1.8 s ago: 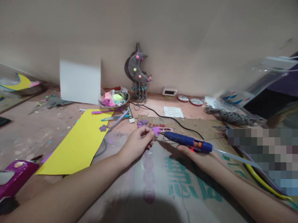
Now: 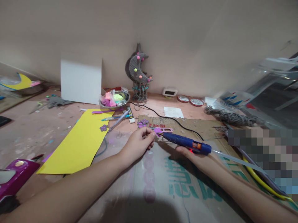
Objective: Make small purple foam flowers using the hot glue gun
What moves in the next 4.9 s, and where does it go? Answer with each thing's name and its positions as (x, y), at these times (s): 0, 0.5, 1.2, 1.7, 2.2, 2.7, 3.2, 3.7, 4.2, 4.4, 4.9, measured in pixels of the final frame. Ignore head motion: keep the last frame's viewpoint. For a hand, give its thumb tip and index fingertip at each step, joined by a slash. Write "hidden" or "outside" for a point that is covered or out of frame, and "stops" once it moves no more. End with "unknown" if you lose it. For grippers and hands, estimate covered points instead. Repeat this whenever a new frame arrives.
blue hot glue gun: (188, 143) (207, 131) (170, 101) (176, 102) stops
purple foam flower: (157, 131) (158, 132) (159, 134) (160, 134) (157, 130) (158, 132) (161, 134) (164, 135) (164, 136) (165, 137) (161, 135)
gray yarn strand: hidden (180, 143) (178, 142) (179, 142) (173, 143) (164, 141) (164, 143) stops
left hand: (156, 132)/(154, 138) (156, 133)/(154, 137) (158, 134)/(155, 139) (158, 135)/(155, 139) (156, 133)/(153, 137) (156, 133)/(154, 137) (160, 136)/(158, 140) (160, 136)/(159, 140) (162, 137)/(159, 142) (162, 137)/(161, 141) (157, 134)/(156, 140)
right hand: (176, 148)/(176, 147) (196, 134)/(185, 141) (167, 102)/(170, 108) (175, 104)/(177, 107) (182, 116)/(181, 114) (171, 141)/(171, 145) (168, 140)/(169, 136) (167, 139)/(169, 142) (166, 139)/(166, 144) (166, 140)/(166, 145) (169, 140)/(169, 142)

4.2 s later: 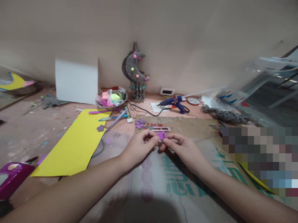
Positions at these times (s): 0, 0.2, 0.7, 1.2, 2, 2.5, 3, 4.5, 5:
left hand: (159, 136)/(156, 141) (159, 137)/(158, 140) (154, 134)/(154, 139) (158, 134)/(155, 139) (159, 135)/(157, 140) (161, 137)/(159, 141) (159, 137)/(158, 141) (150, 128)/(151, 131) (151, 127)/(150, 134)

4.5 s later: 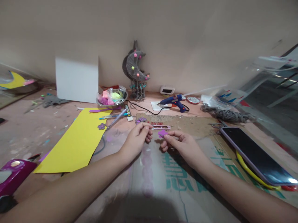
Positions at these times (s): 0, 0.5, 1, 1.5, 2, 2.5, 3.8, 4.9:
purple foam flower: (162, 133) (163, 134) (164, 134) (158, 131) (161, 136) (165, 144) (164, 142) (162, 141)
gray yarn strand: hidden hidden hidden (179, 139) (169, 139) (167, 137) (185, 147) (169, 131)
smartphone in a lilac case: (256, 155) (256, 155) (256, 155) (256, 155) (256, 155) (256, 155) hidden (277, 152)
left hand: (150, 126)/(151, 129) (151, 125)/(151, 132) (160, 134)/(158, 138) (155, 132)/(154, 136) (157, 136)/(156, 140) (161, 143)/(161, 147) (161, 140)/(158, 144) (158, 140)/(157, 143)
right hand: (164, 135)/(164, 139) (163, 135)/(163, 139) (163, 135)/(163, 139) (165, 147)/(169, 157) (171, 130)/(172, 135) (168, 131)/(166, 133) unknown

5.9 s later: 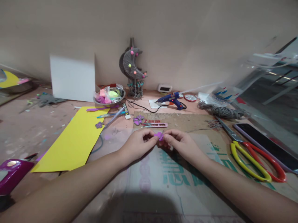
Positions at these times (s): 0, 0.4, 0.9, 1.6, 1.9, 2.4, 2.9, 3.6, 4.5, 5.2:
gray yarn strand: hidden hidden hidden hidden hidden hidden hidden hidden (166, 128) (162, 133)
left hand: (159, 137)/(158, 142) (160, 137)/(160, 143) (159, 135)/(158, 141) (158, 138)/(158, 143) (158, 139)/(159, 142) (157, 138)/(157, 142) (159, 138)/(159, 141) (160, 138)/(159, 141) (148, 127)/(150, 135) (157, 133)/(155, 138)

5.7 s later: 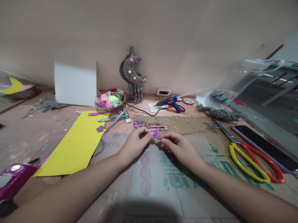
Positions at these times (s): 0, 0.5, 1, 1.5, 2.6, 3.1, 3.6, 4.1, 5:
purple foam flower: (156, 133) (156, 134) (160, 136) (157, 141) (160, 139) (161, 138) (158, 145) (163, 143) (161, 141)
gray yarn strand: (159, 139) (161, 137) (162, 133) (159, 136) (160, 137) (161, 137) (154, 143) (154, 146) (155, 152)
left hand: (154, 133)/(151, 137) (155, 133)/(152, 138) (152, 131)/(149, 141) (153, 132)/(153, 136) (156, 134)/(152, 142) (156, 140)/(155, 146) (156, 131)/(158, 135) (160, 140)/(160, 143) (158, 138)/(157, 142)
right hand: (161, 139)/(159, 141) (163, 135)/(162, 140) (162, 136)/(164, 139) (160, 140)/(163, 144) (165, 138)/(168, 143) (165, 136)/(168, 142) (162, 143)/(163, 148) (165, 136)/(165, 143) (162, 138)/(165, 145)

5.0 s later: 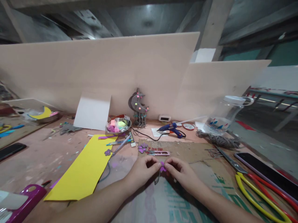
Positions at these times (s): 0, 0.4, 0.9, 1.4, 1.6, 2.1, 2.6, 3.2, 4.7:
blue hot glue gun: (169, 128) (169, 128) (169, 128) (169, 128) (170, 129) (185, 136) (185, 165) (183, 166) hidden
purple foam flower: (162, 167) (164, 170) (160, 159) (157, 156) (157, 156) (156, 155) stops
gray yarn strand: (157, 178) (160, 181) (161, 172) (159, 170) (159, 170) (159, 169) stops
left hand: (160, 164)/(160, 168) (161, 165)/(160, 168) (158, 157)/(156, 161) (155, 155)/(154, 161) (155, 155)/(154, 161) (154, 154)/(153, 160) stops
right hand: (164, 163)/(167, 171) (164, 163)/(168, 172) (181, 148)/(184, 154) (175, 133)/(176, 128) (170, 134)/(173, 132) (179, 142)/(178, 145) (176, 171)/(178, 171) (173, 172)/(180, 175) unknown

